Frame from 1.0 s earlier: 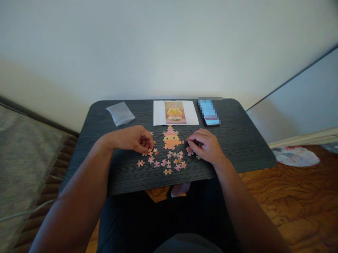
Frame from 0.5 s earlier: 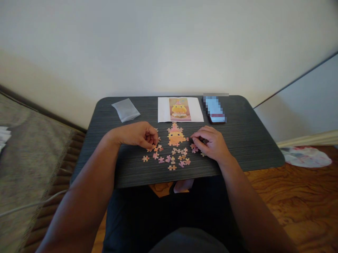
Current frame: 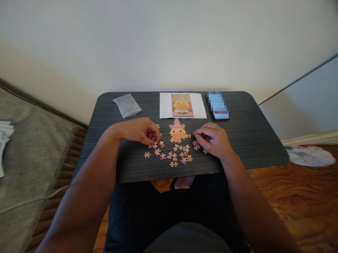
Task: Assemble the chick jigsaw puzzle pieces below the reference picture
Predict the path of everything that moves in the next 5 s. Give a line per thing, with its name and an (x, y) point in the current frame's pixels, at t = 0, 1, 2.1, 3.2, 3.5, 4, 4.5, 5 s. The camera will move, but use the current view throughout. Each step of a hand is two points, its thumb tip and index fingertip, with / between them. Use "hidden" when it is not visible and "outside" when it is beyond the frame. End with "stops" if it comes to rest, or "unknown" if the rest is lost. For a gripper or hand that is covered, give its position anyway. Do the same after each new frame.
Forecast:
left hand: (154, 147)/(156, 145) (156, 145)/(158, 144) (162, 144)/(162, 141) (171, 157)/(173, 158) (172, 157)/(174, 155) (172, 157)/(175, 156) (168, 156)/(171, 157) (170, 156)/(169, 150)

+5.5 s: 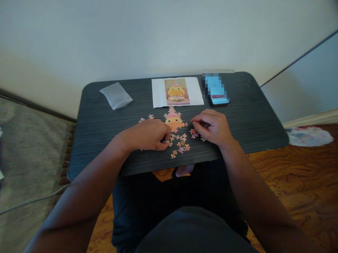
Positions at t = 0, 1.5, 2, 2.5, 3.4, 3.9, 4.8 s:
small peach jigsaw piece: (169, 143) (165, 116) stops
left hand: (164, 144)/(164, 143) (164, 120)/(163, 119) (164, 120)/(165, 121) (164, 119)/(163, 121) stops

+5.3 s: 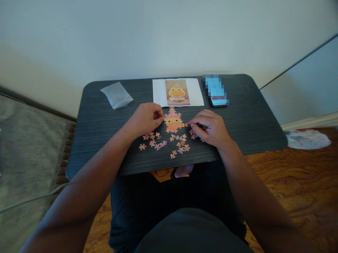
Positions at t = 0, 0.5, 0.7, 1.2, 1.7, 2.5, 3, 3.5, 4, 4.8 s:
small peach jigsaw piece: (165, 117) (165, 117) (165, 117) (165, 117) (165, 117) (149, 105) (151, 111) (152, 117) stops
left hand: (162, 120)/(162, 122) (161, 120)/(162, 121) (161, 120)/(162, 121) (161, 120)/(162, 121) (162, 119)/(162, 121) (150, 106)/(148, 108) (151, 110)/(150, 110) (152, 116)/(157, 111) stops
right hand: (192, 125)/(188, 128) (193, 124)/(189, 127) (194, 122)/(190, 126) (195, 121)/(192, 125) stops

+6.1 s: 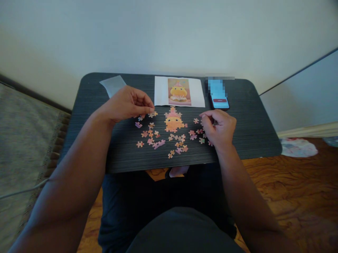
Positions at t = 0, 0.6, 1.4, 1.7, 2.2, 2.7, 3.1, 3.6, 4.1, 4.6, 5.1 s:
small peach jigsaw piece: (155, 113) (156, 119) (159, 126) (158, 129) (158, 132) stops
small peach jigsaw piece: (172, 137) (172, 137) (172, 137) (172, 137) (170, 138) (167, 140) (165, 136) (167, 126) (163, 119) stops
left hand: (155, 113)/(153, 111) (157, 119)/(154, 117) (161, 126)/(158, 124) (160, 127)/(157, 127) (158, 131)/(157, 131) (167, 137)/(167, 139) (167, 135)/(166, 139) (168, 126)/(166, 126) (161, 121)/(158, 125) (160, 118)/(158, 123) (161, 118)/(158, 122)
right hand: (204, 115)/(199, 119) (201, 119)/(196, 122) (188, 131)/(185, 132) (174, 141)/(174, 136) (172, 140)/(175, 136) (172, 141)/(173, 139) (172, 138)/(171, 136) (169, 129)/(170, 132) (178, 119)/(178, 122) (175, 120)/(170, 118) (173, 120)/(168, 120)

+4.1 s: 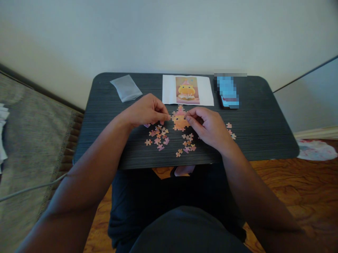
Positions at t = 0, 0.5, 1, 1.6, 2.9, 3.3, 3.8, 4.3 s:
left hand: (169, 120)/(166, 123) (167, 117)/(165, 121) (168, 117)/(166, 121) (169, 117)/(172, 119) (168, 119)/(168, 118) stops
right hand: (187, 118)/(186, 121) (183, 118)/(177, 117) (181, 119)/(176, 118) (181, 118)/(176, 118) (196, 115)/(192, 107) (198, 113)/(192, 111) (183, 120)/(179, 116) (184, 120)/(179, 116)

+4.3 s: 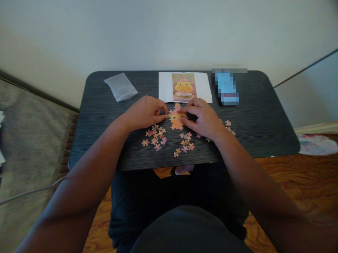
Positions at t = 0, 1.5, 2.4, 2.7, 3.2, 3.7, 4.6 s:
left hand: (166, 117)/(165, 118) (163, 117)/(162, 122) (162, 116)/(158, 122) (162, 117)/(160, 122) (164, 116)/(161, 119) (163, 118)/(164, 119) (163, 117)/(167, 118)
right hand: (181, 119)/(177, 115) (182, 119)/(176, 115) (181, 118)/(177, 115) (182, 118)/(176, 114) (180, 119)/(172, 117) stops

